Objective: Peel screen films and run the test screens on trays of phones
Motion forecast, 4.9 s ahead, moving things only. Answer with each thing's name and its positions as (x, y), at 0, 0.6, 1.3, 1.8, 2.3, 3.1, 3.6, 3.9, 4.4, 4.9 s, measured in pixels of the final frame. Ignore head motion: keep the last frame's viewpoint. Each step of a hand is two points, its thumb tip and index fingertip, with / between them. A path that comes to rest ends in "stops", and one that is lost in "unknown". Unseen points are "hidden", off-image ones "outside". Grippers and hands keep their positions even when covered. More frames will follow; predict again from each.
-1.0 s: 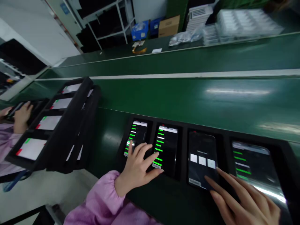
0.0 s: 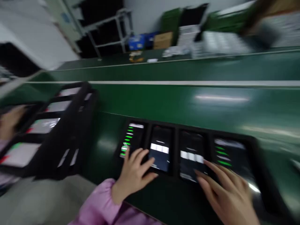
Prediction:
left hand: (157, 173)/(156, 160) (150, 170)/(154, 161) (150, 169)/(155, 160) (155, 166)/(157, 159) (161, 160)/(161, 149) (133, 162)/(132, 152) (156, 166)/(155, 154) (153, 166)/(150, 151) (125, 157)/(125, 147) (144, 155)/(144, 144)
right hand: (200, 179)/(196, 172) (292, 214)/(265, 194) (284, 214)/(260, 196) (279, 211)/(256, 195) (267, 209)/(249, 192) (210, 187)/(201, 175) (207, 186)/(196, 176) (208, 187)/(196, 178) (205, 184)/(192, 170) (236, 181)/(240, 164)

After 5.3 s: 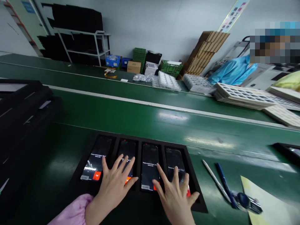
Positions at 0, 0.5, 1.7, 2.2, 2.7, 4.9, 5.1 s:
left hand: (135, 175)/(135, 158) (125, 171)/(126, 156) (107, 142)/(103, 137) (104, 138)/(100, 133) (107, 141)/(103, 136) (81, 180)/(83, 168) (99, 148)/(100, 140)
right hand: (155, 178)/(158, 164) (156, 179)/(158, 164) (171, 155)/(175, 148) (179, 149)/(177, 146) (175, 149)/(175, 146) (189, 177)/(183, 168) (174, 157)/(172, 151)

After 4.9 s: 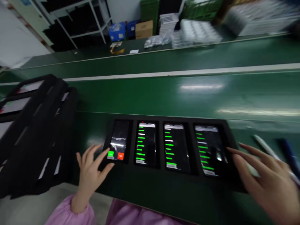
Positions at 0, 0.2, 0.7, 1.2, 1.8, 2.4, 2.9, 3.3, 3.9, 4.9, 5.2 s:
left hand: (111, 157)/(110, 148) (120, 130)/(119, 123) (149, 135)/(148, 128) (117, 135)/(116, 126) (118, 136)/(116, 129) (141, 137)/(142, 130) (139, 137)/(142, 130) (114, 151)/(115, 141) (119, 135)/(118, 126) (119, 137)/(118, 128) (128, 136)/(125, 125)
right hand: (237, 157)/(226, 146) (211, 134)/(207, 127) (167, 133)/(168, 125) (206, 140)/(204, 135) (185, 139)/(182, 132) (170, 137)/(168, 132) (164, 177)/(160, 172) (167, 175)/(159, 174) (164, 176)/(156, 174) (156, 171)/(150, 169) (155, 169)/(149, 168)

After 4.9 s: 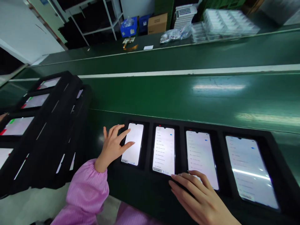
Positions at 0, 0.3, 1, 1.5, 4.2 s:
left hand: (132, 141)/(130, 131) (141, 141)/(139, 128) (120, 153)/(117, 139) unknown

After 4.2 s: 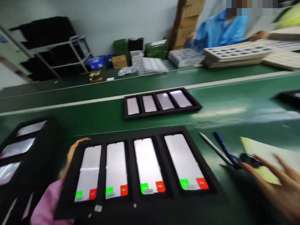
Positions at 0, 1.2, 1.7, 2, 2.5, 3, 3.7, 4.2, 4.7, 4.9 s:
black foam tray of four phones: hidden (102, 160) (134, 166) stops
clear screen film with barcode label: (184, 161) (184, 161) (184, 161) (184, 161) (184, 161) (184, 161) (184, 161) (179, 161) (174, 161) (172, 161)

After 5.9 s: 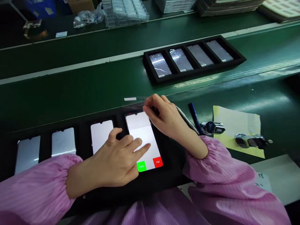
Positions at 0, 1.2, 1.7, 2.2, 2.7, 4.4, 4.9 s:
clear screen film with barcode label: (136, 108) (143, 119) (145, 129) (146, 141) stops
clear screen film with barcode label: (103, 136) (103, 136) (103, 136) (108, 153) (113, 116) (136, 153) (136, 153)
right hand: (146, 107)/(145, 109) (155, 121)/(155, 122) unknown

